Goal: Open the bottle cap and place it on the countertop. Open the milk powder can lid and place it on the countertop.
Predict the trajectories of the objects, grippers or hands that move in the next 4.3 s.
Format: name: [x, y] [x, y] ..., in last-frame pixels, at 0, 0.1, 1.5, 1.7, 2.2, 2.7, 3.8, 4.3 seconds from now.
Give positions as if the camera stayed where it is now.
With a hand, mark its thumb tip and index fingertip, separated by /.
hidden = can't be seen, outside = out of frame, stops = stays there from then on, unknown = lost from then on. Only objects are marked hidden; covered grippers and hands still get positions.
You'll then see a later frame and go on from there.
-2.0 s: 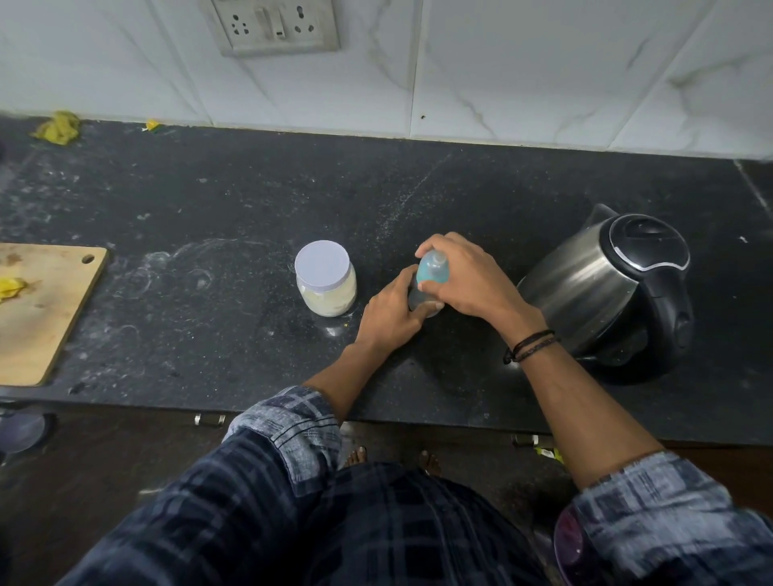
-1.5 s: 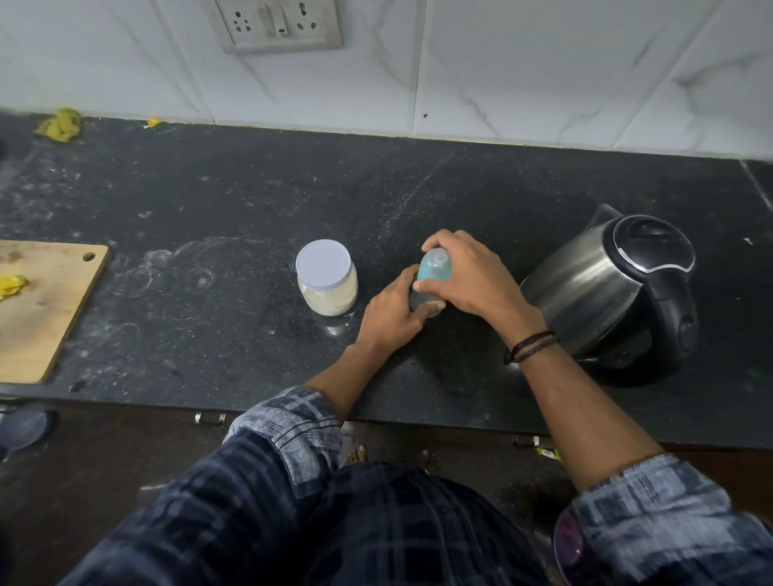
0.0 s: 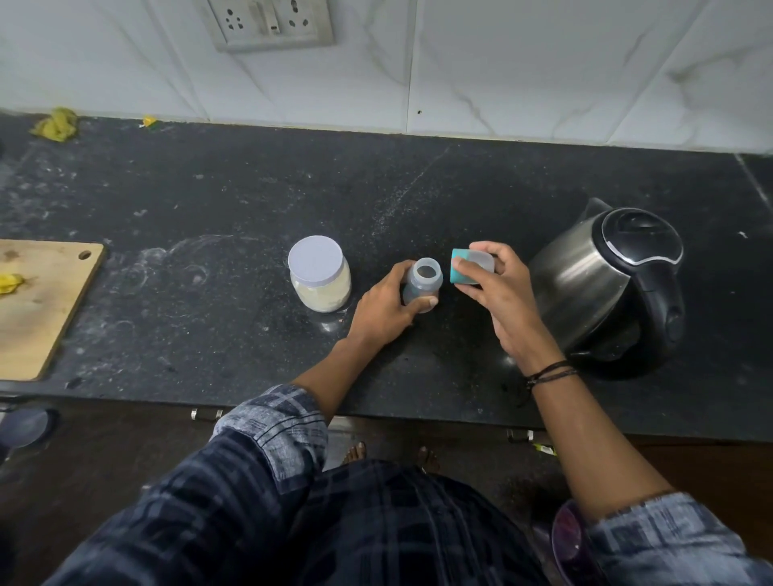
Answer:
teal baby bottle cap with clear cover: [471, 266] [475, 274] [469, 317] [460, 311] stops
left hand: [433, 297]/[414, 262] [432, 298]/[413, 262] [381, 309]/[375, 289] [354, 301]/[350, 289] [325, 305]/[273, 266] [346, 296]/[309, 247] [345, 293]/[308, 249] [343, 298]/[319, 261]
right hand: [455, 261]/[469, 251] [456, 273]/[472, 259] [454, 333]/[465, 296] [438, 326]/[442, 302] [320, 274]/[335, 240] [292, 282]/[322, 239] [302, 287]/[319, 248] [306, 284]/[317, 242]

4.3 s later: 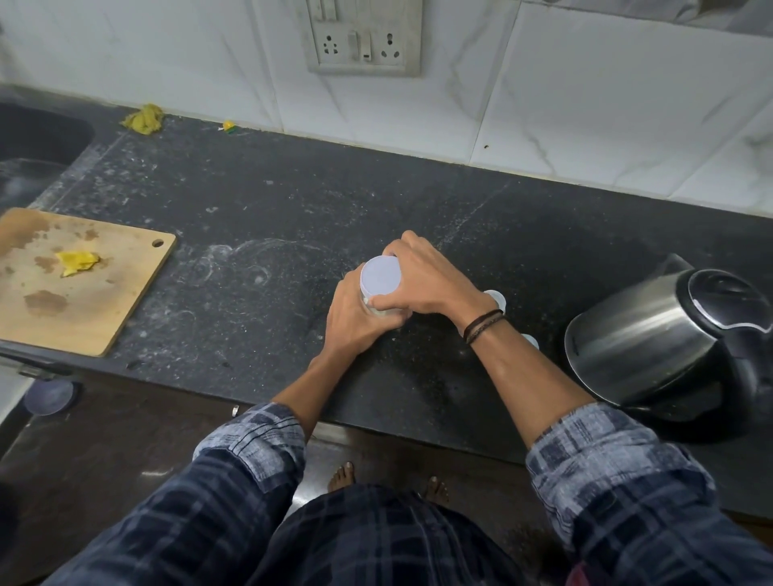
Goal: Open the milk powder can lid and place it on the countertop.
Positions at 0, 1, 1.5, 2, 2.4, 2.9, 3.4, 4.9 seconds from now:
left hand: [405, 319]/[388, 279] [403, 320]/[378, 271] [405, 318]/[379, 273] [404, 315]/[381, 272] [405, 313]/[382, 271] [405, 317]/[390, 276] [409, 317]/[383, 263] [409, 316]/[388, 267]
right hand: [374, 300]/[388, 262] [366, 289]/[384, 244] [366, 292]/[383, 248] [368, 293]/[386, 253] [369, 295]/[386, 254] [363, 293]/[380, 248] [361, 287]/[376, 254] [365, 296]/[375, 248]

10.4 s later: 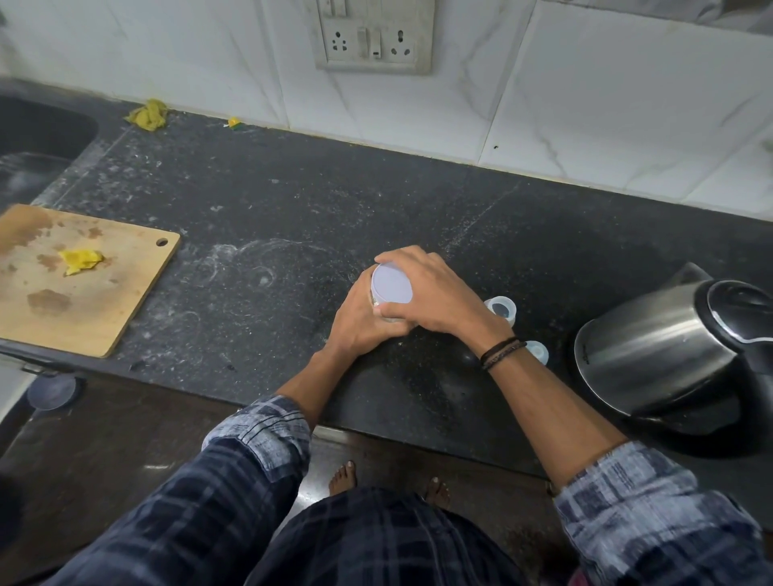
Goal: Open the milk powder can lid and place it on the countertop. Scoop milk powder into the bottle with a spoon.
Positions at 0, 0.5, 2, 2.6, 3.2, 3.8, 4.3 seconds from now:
round lavender jar lid: [391, 285] [392, 285] [443, 364] stops
right hand: [379, 307]/[379, 253] [390, 305]/[379, 256] [426, 385]/[455, 356] [436, 386]/[459, 354] [421, 284]/[420, 285] [418, 273]/[414, 261] [415, 277]/[414, 260]

